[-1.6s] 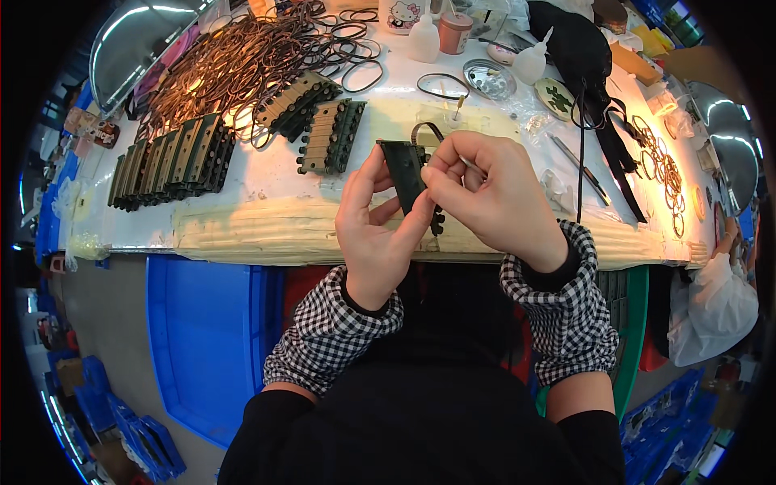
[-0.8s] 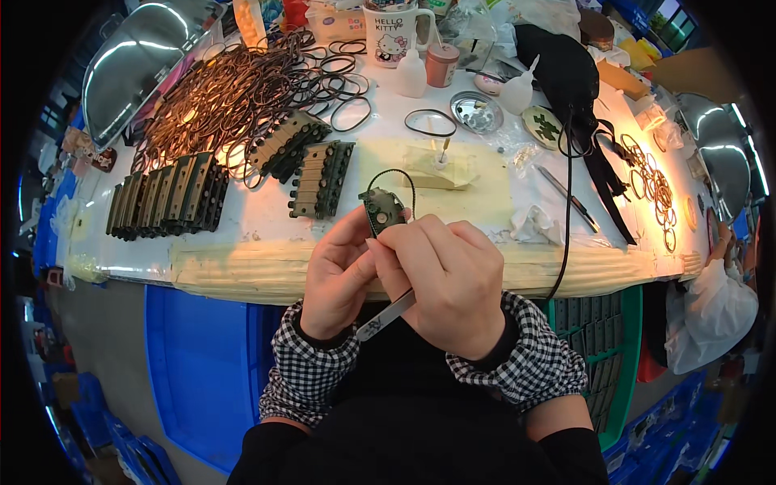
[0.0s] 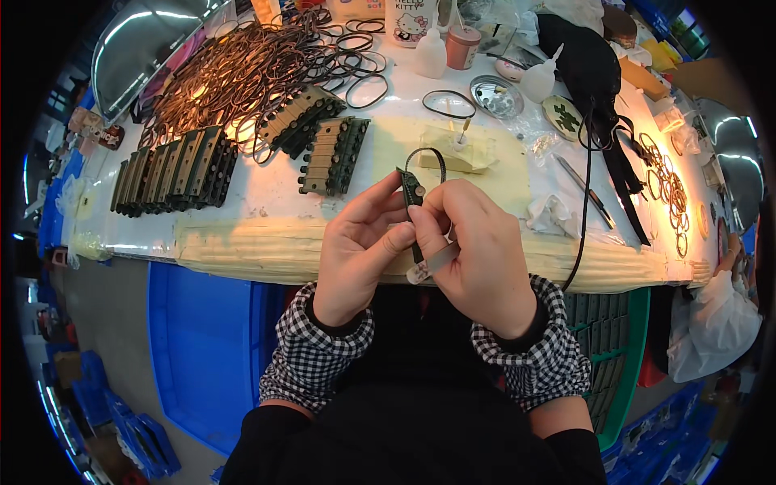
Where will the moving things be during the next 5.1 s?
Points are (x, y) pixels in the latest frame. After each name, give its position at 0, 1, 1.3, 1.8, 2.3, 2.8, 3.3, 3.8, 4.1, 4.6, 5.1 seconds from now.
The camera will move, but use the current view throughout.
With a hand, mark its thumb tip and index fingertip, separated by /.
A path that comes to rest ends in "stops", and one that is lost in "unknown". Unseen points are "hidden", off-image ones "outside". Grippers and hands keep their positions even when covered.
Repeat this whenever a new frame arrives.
dark green toy tank chassis: (415, 209) (423, 253) (418, 263) (430, 239) (432, 239) (435, 235) (433, 235) (437, 231) (437, 231) (440, 234) (436, 229)
black rubber track loop: (428, 167) (452, 261) (444, 265) (443, 268) (443, 269) (443, 271) (444, 271) (445, 270) (444, 270) (446, 274) (443, 278)
metal tweezers: (436, 261) (502, 249) (501, 258) (512, 273) (505, 285) (508, 289) (506, 282) (507, 279) (513, 271) (514, 277) (506, 284)
left hand: (408, 230)/(397, 172) (409, 248)/(432, 199) (421, 229)/(437, 205) (434, 243)/(446, 213) (438, 253)/(450, 219) (438, 245)/(448, 222) (436, 247)/(449, 216) (437, 242)/(449, 220) (431, 239)/(446, 222) (433, 243)/(448, 222) (433, 236)/(446, 214)
right hand: (419, 215)/(436, 217) (450, 208)/(443, 187) (449, 220)/(445, 205) (458, 232)/(459, 218) (458, 234)/(461, 224) (463, 238)/(460, 227) (461, 235)/(460, 223) (460, 233)/(459, 222) (459, 226)/(460, 218) (461, 231)/(460, 224) (457, 239)/(456, 224)

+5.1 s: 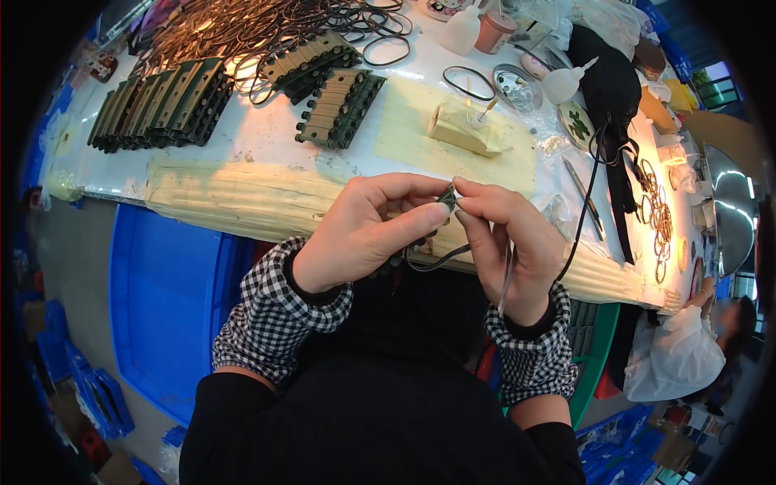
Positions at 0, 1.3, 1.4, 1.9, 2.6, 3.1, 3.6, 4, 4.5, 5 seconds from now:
dark green toy tank chassis: (441, 202) (428, 246) (428, 247) (436, 243) (415, 204) (415, 196) (418, 201) stops
black rubber track loop: (441, 256) (451, 262) (451, 263) (452, 259) (436, 200) (430, 197) (431, 202) stops
metal tweezers: (507, 273) (499, 286) (501, 284) (491, 278) (474, 307) (477, 286) (439, 319) (443, 318) (417, 334) (473, 313)
left hand: (439, 210)/(451, 190) (431, 222)/(439, 159) (433, 220)/(440, 165) (434, 205)/(439, 187) (414, 156)/(418, 146) (412, 155)/(418, 143) (419, 148)/(423, 139) (421, 159)/(422, 146) stops
right hand: (462, 217)/(466, 202) (464, 226)/(462, 206) (462, 228)/(461, 203) (464, 228)/(460, 201) (438, 259)/(440, 242) (432, 256)/(437, 243) (427, 264)/(430, 257) (412, 273)/(425, 264) (421, 280)/(415, 262) (446, 259)/(449, 250)

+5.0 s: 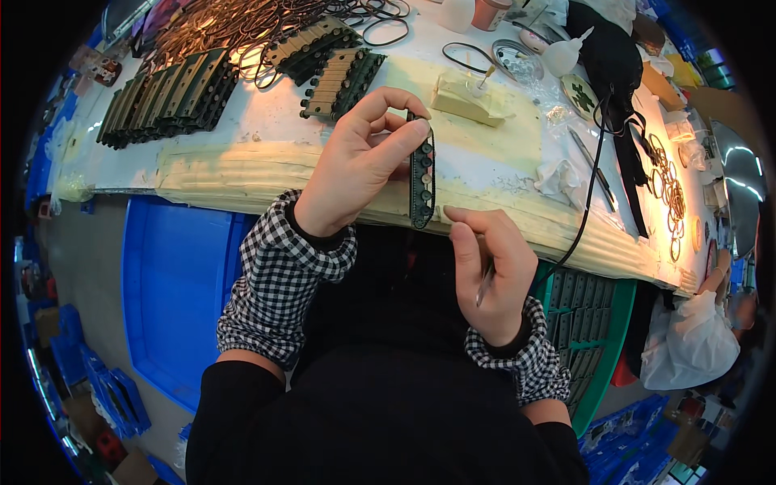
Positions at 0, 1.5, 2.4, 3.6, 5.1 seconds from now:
dark green toy tank chassis: (421, 172) (417, 185) (420, 237) (422, 200) (429, 192)
black rubber track loop: (433, 173) (426, 185) (427, 245) (425, 205) (417, 204)
metal tweezers: (484, 281) (484, 221) (534, 182) (515, 193) (512, 203)
left hand: (420, 127)/(425, 114) (418, 133)/(424, 121) (443, 202)/(434, 184) (433, 204)/(431, 171) (422, 199)/(418, 178)
right hand: (454, 225)/(456, 217) (431, 210)/(425, 230) (463, 207)/(458, 186) (453, 193)/(453, 176) (452, 190)/(447, 173)

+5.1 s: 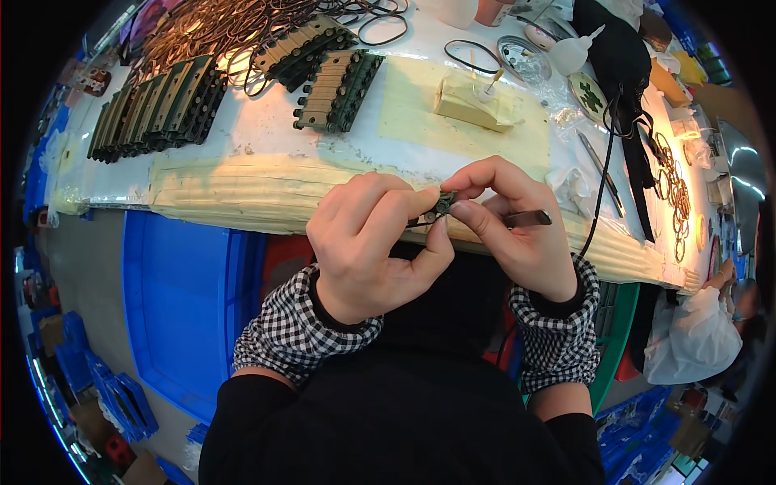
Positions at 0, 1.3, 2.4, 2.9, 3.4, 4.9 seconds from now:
dark green toy tank chassis: (434, 209) (419, 190) (422, 189) (426, 213) (434, 225) (436, 142)
black rubber track loop: (422, 222) (411, 205) (414, 207) (416, 227) hidden (424, 156)
metal tweezers: (521, 219) (514, 226) (515, 241) (513, 203) (505, 198) (542, 123)
thin glue applicator needle: (495, 81) (495, 81) (495, 81) (495, 81) (495, 81) (468, 120)
left hand: (427, 216)/(423, 196) (415, 197)/(406, 175) (424, 199)/(407, 183) (418, 221)/(411, 204) (424, 236)/(419, 220) (423, 157)/(420, 134)
right hand: (458, 206)/(452, 187) (477, 212)/(481, 184) (475, 227)/(472, 204) (456, 210)/(458, 184) (454, 227)/(463, 201) (496, 90)/(488, 100)

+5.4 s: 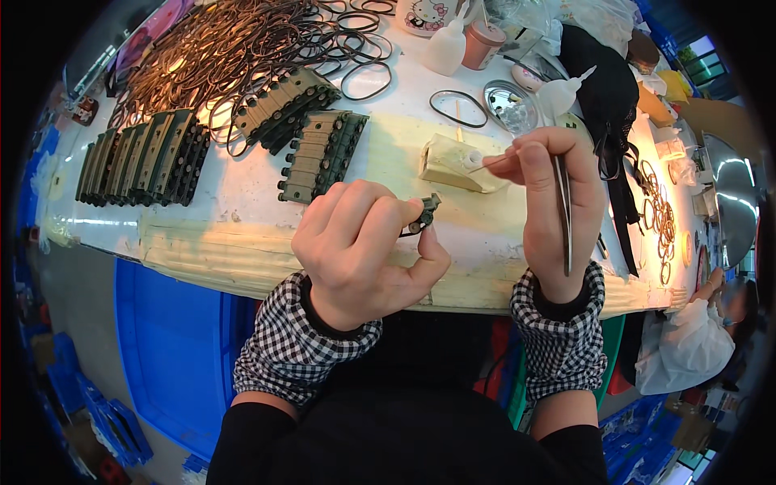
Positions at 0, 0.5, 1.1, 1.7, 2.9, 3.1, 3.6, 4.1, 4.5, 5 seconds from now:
dark green toy tank chassis: (421, 216) (424, 217) (423, 218) hidden (444, 294) (445, 296) (435, 269) (429, 269) (422, 264) (429, 269)
black rubber track loop: (410, 233) (411, 234) (411, 236) hidden (457, 315) (458, 317) hidden hidden hidden hidden
metal tweezers: (563, 200) (544, 208) (525, 199) (522, 205) (559, 265) (557, 266) (571, 208) (532, 195) (513, 189) (530, 298)
thin glue applicator needle: (487, 165) (462, 194) (450, 203) (447, 212) (471, 251) (470, 254) (520, 156) (497, 145) (484, 149) (488, 154)
right hand: (518, 146)/(512, 149) (498, 168)/(502, 168) (484, 176)/(479, 179) (478, 183)/(475, 184) (515, 234)/(508, 224) (503, 236)/(508, 230) (544, 149)/(546, 152) (507, 141)/(519, 137) (492, 148)/(501, 132) (476, 295)/(479, 269)

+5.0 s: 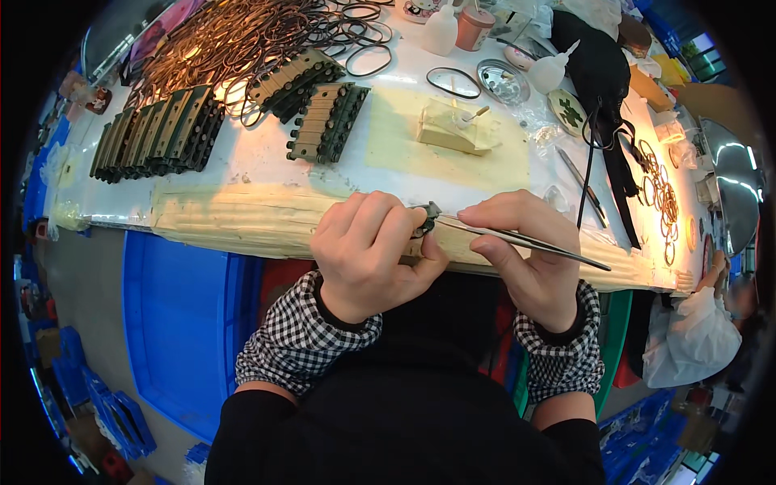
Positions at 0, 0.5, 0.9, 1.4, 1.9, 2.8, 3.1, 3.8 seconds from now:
dark green toy tank chassis: (426, 221) (431, 222) (433, 225) (431, 222) (432, 221) (427, 227) (435, 252) (470, 264)
metal tweezers: (524, 240) (519, 240) (522, 246) (531, 237) (511, 259) (490, 236) (498, 236) (535, 213)
left hand: (421, 231)/(412, 219) (423, 233)/(417, 223) (425, 236)/(418, 225) (423, 230)/(414, 223) (423, 229)/(415, 222) (415, 239)/(418, 223) (418, 261)/(422, 244) (446, 265)/(461, 225)
right hand: (471, 238)/(472, 213) (464, 242)/(464, 222) (460, 245)/(462, 230) (477, 223)/(478, 216) (456, 240)/(463, 226) (452, 239)/(453, 216) (452, 254)/(459, 231) (480, 228)/(485, 214)

